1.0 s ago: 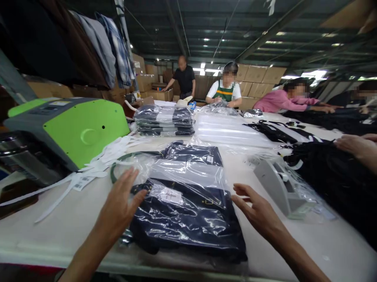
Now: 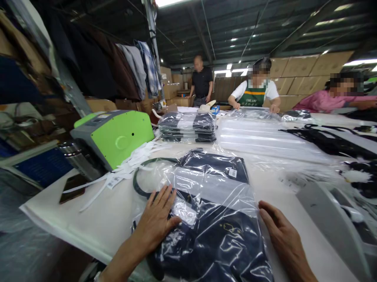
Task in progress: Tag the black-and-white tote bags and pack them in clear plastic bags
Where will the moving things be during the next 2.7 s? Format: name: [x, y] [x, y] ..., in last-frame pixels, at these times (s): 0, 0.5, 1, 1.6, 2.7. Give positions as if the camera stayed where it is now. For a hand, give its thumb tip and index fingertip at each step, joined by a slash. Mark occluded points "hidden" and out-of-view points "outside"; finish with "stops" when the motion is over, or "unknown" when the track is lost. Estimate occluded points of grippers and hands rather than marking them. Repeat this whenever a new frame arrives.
dark tote bags in a clear plastic bag: [206, 208] [206, 208] [206, 208] [200, 204] [196, 200]
left hand: [180, 219]/[177, 191] [176, 203]/[171, 180] [179, 220]/[179, 190] outside outside
right hand: [261, 210]/[260, 205] [262, 209]/[261, 204] [262, 208]/[261, 204] [281, 253]/[277, 241] outside

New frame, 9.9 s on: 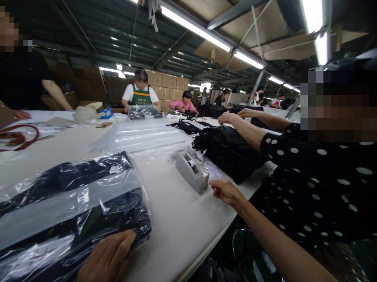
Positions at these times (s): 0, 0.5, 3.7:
dark tote bags in a clear plastic bag: [68, 219] [25, 251] [28, 253]
strip of clear tape: [209, 185] [166, 219] hidden
left hand: [123, 249]/[133, 236] [132, 240]/[138, 235] outside
right hand: [207, 182]/[212, 183] [169, 214]/[173, 216] outside

